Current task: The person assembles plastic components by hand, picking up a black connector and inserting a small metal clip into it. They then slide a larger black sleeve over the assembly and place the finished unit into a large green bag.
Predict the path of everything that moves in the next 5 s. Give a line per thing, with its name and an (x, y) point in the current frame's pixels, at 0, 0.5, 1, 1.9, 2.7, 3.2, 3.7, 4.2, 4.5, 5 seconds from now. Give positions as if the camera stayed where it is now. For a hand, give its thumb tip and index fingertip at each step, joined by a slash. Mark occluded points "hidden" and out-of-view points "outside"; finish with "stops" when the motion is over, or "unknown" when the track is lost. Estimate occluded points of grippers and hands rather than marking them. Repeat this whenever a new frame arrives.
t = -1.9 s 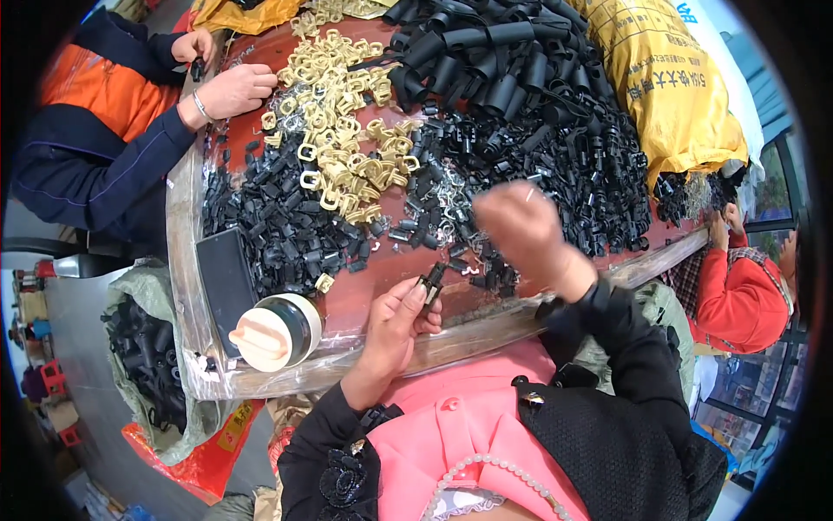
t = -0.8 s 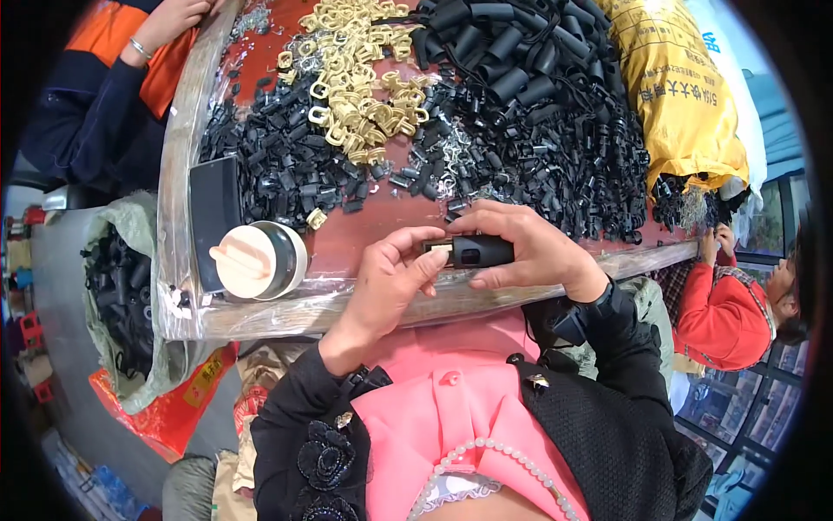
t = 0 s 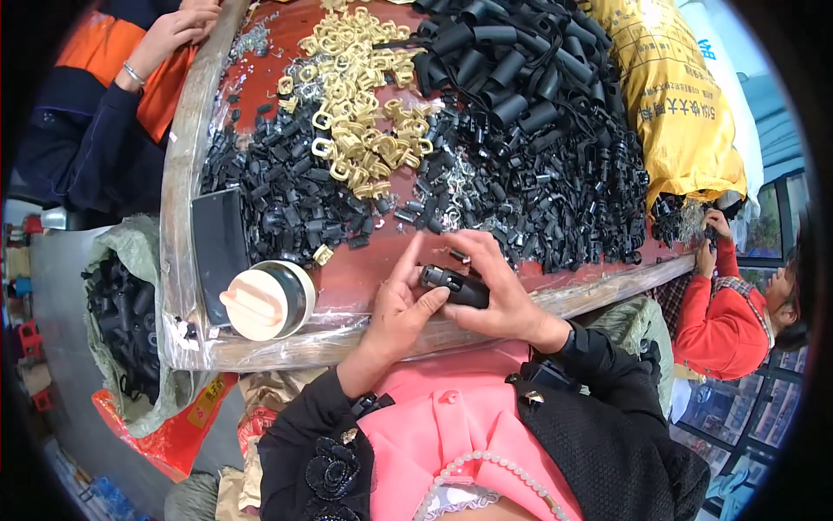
black plastic connector: hidden hidden hidden hidden hidden (502, 191) (457, 264) (477, 279) stops
left hand: (447, 291)/(421, 237) (437, 288)/(412, 241) (445, 295)/(421, 244) (452, 300)/(441, 249) (526, 194)/(524, 178) (503, 208)/(500, 190) (449, 272)/(463, 261) (460, 280)/(478, 273) (464, 286)/(480, 275) (466, 294)/(482, 281)
right hand: (449, 307)/(453, 235) (498, 293)/(429, 240) (506, 293)/(432, 245) (492, 307)/(445, 268) (653, 353)/(667, 341) (537, 284)/(537, 275) (517, 272)/(520, 269) (489, 290)/(494, 285) (480, 298)/(485, 293) (476, 299)/(479, 295)

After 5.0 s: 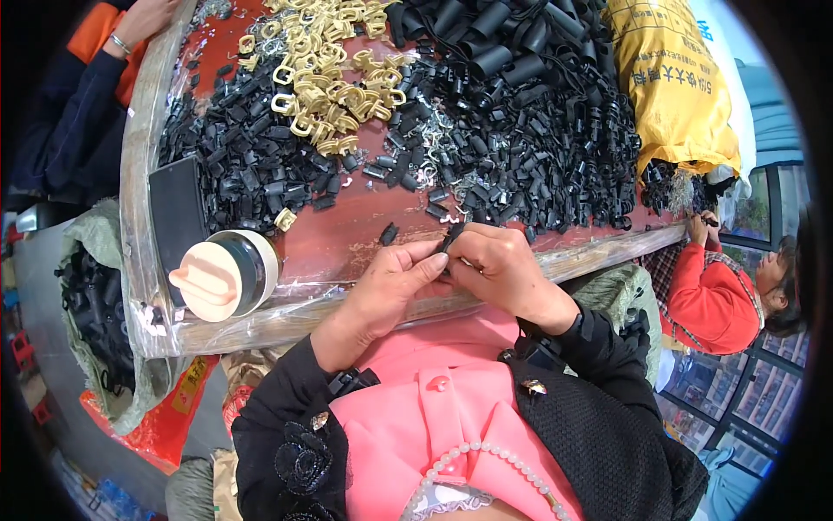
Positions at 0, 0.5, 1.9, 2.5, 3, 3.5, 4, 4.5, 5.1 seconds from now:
black plastic connector: (450, 241) (441, 232) (430, 232) (401, 211) (391, 209) (406, 213) (432, 219) (415, 216) (409, 209)
left hand: (443, 258)/(461, 243) (431, 248)/(449, 237) (410, 245)/(433, 229) (387, 225)/(408, 212) (375, 219)/(405, 198) (390, 226)/(412, 206) (420, 239)/(434, 221) (404, 230)/(419, 218) (394, 219)/(411, 209)
right hand: (455, 263)/(459, 259) (447, 253)/(452, 250) (444, 226)/(439, 235) (448, 227)/(446, 212) (407, 257)/(403, 246) (439, 238)/(438, 230) (441, 241)/(441, 235) (453, 223)/(456, 215) (459, 202)/(459, 196)

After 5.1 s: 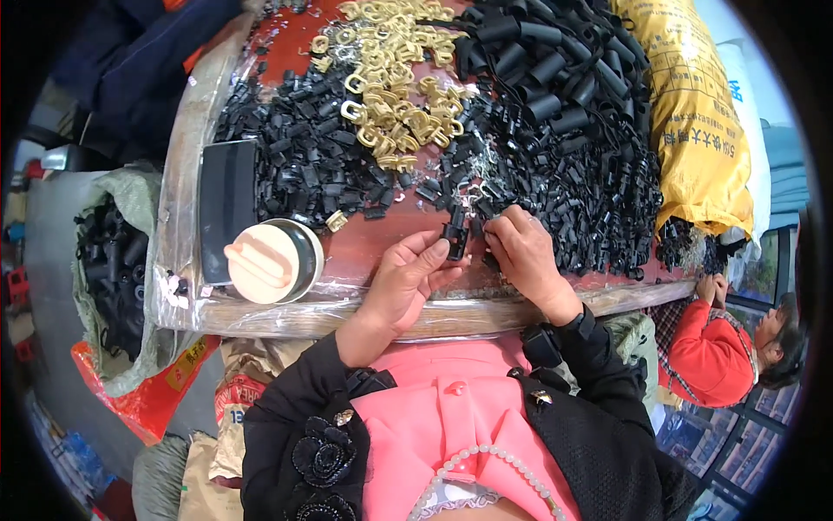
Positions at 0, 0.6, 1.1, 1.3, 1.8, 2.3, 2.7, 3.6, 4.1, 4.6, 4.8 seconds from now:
black plastic connector: (456, 236) hidden hidden hidden hidden (460, 257) (456, 262) (454, 283) (480, 286) (499, 278) (497, 279)
left hand: (441, 243)/(456, 236) (467, 230)/(478, 228) (459, 237)/(471, 230) (452, 247)/(465, 235) (459, 261)/(473, 245) (450, 265)/(465, 243) (447, 272)/(461, 253) (443, 296)/(455, 278) (475, 290)/(483, 279) (478, 283)/(488, 282) (481, 292)/(486, 278)
right hand: (497, 237)/(497, 231) (513, 227)/(511, 225) (477, 249)/(477, 238) (472, 249)/(473, 238) (481, 258)/(478, 239) (480, 271)/(479, 274) (473, 279)/(465, 277) (481, 294)/(484, 293) (523, 304)/(523, 301) (540, 308)/(535, 303) (531, 299)/(526, 299)

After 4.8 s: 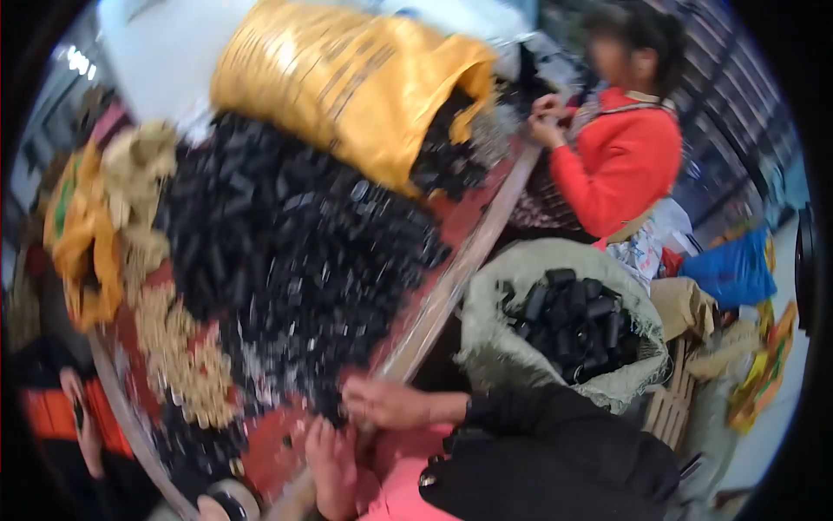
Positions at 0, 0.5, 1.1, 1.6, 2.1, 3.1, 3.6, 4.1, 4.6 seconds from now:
black plastic connector: (331, 409) (320, 412) (311, 417) (317, 417) (307, 426) (282, 435) (283, 431) (282, 420) (280, 429)
gold plastic ring insert: hidden hidden hidden hidden hidden hidden hidden (286, 405) (293, 436)
left hand: (325, 430)/(326, 415) (314, 427)/(324, 414) (308, 432)/(319, 419) (318, 432)/(324, 415) (307, 443)/(308, 425) (281, 449)/(285, 432) (285, 443)/(285, 428) (287, 435)/(286, 420) (291, 440)/(292, 424)
right hand: (351, 404)/(355, 403) (330, 406)/(334, 410) (324, 421)/(324, 416) (339, 429)/(335, 428) (322, 429)/(319, 419) (240, 365)/(235, 355) (263, 381)/(261, 376) (284, 401)/(290, 398) (285, 435)/(296, 431)

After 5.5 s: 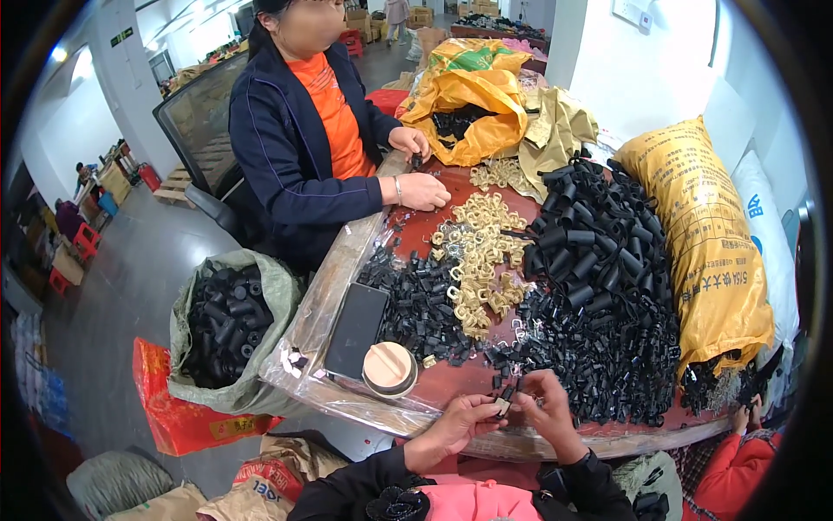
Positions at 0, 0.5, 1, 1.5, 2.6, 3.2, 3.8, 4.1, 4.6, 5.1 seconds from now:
black plastic connector: (506, 396) (500, 392) (495, 388) (498, 389) (504, 396) (503, 408) (502, 408) (500, 402) (500, 402) (504, 415)
small black plastic button: hidden hidden (548, 379) (523, 392) (510, 396) hidden hidden hidden hidden hidden
black cylindrical sleeve with strap: hidden hidden hidden hidden hidden hidden hidden (583, 308) (625, 354) (528, 421)
left hand: (494, 404)/(503, 404) (490, 403)/(499, 403) (487, 394)/(493, 392) (491, 398)/(496, 394) (496, 403)/(503, 397) (493, 411)/(502, 412) (493, 410)/(504, 405) (489, 406)/(500, 399) (491, 401)/(501, 394) (507, 419)/(511, 409)
right hand: (518, 398)/(526, 385) (553, 392)/(560, 391) (556, 376)/(557, 372) (529, 396)/(527, 381) (508, 405)/(515, 389) (539, 381)/(539, 368) (581, 309)/(583, 286) (585, 321)/(592, 301) (633, 341)/(622, 329) (532, 410)/(525, 405)

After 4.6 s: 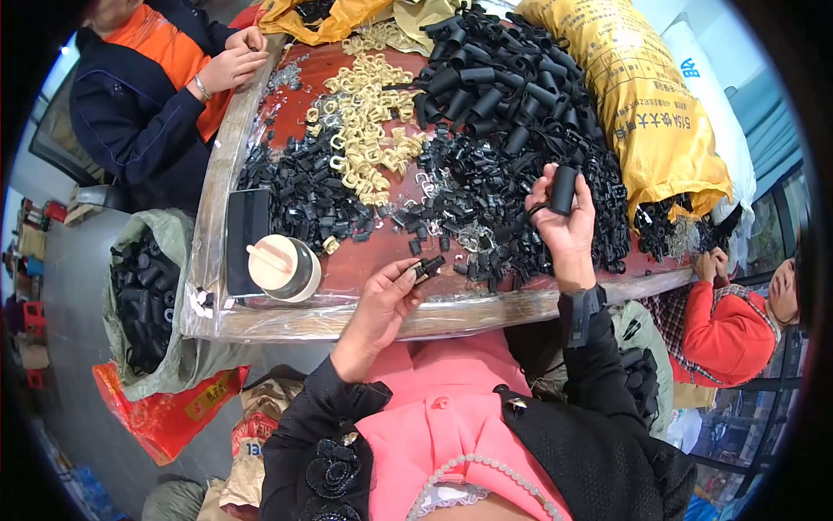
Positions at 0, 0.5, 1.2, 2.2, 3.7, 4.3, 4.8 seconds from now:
black plastic connector: (426, 270) (432, 284) (434, 288) (423, 274) (419, 264) hidden hidden
gold plastic ring insert: (418, 271) (433, 284) (435, 287) hidden hidden hidden hidden
black cylindrical sleeve with strap: (562, 190) (462, 284) (457, 286) (448, 291) (441, 284) (444, 292) (430, 284)
left hand: (413, 271)/(424, 260) (436, 288)/(439, 275) (438, 289)/(442, 280) (439, 293)/(414, 247) (425, 282)/(422, 258) (426, 290)/(424, 257) (429, 282)/(426, 251)
right hand: (568, 174)/(551, 162) (461, 269)/(453, 267) (461, 289)/(455, 266) (475, 286)/(429, 251) (473, 253)/(419, 239) (462, 271)/(426, 262) (419, 306)/(414, 257)

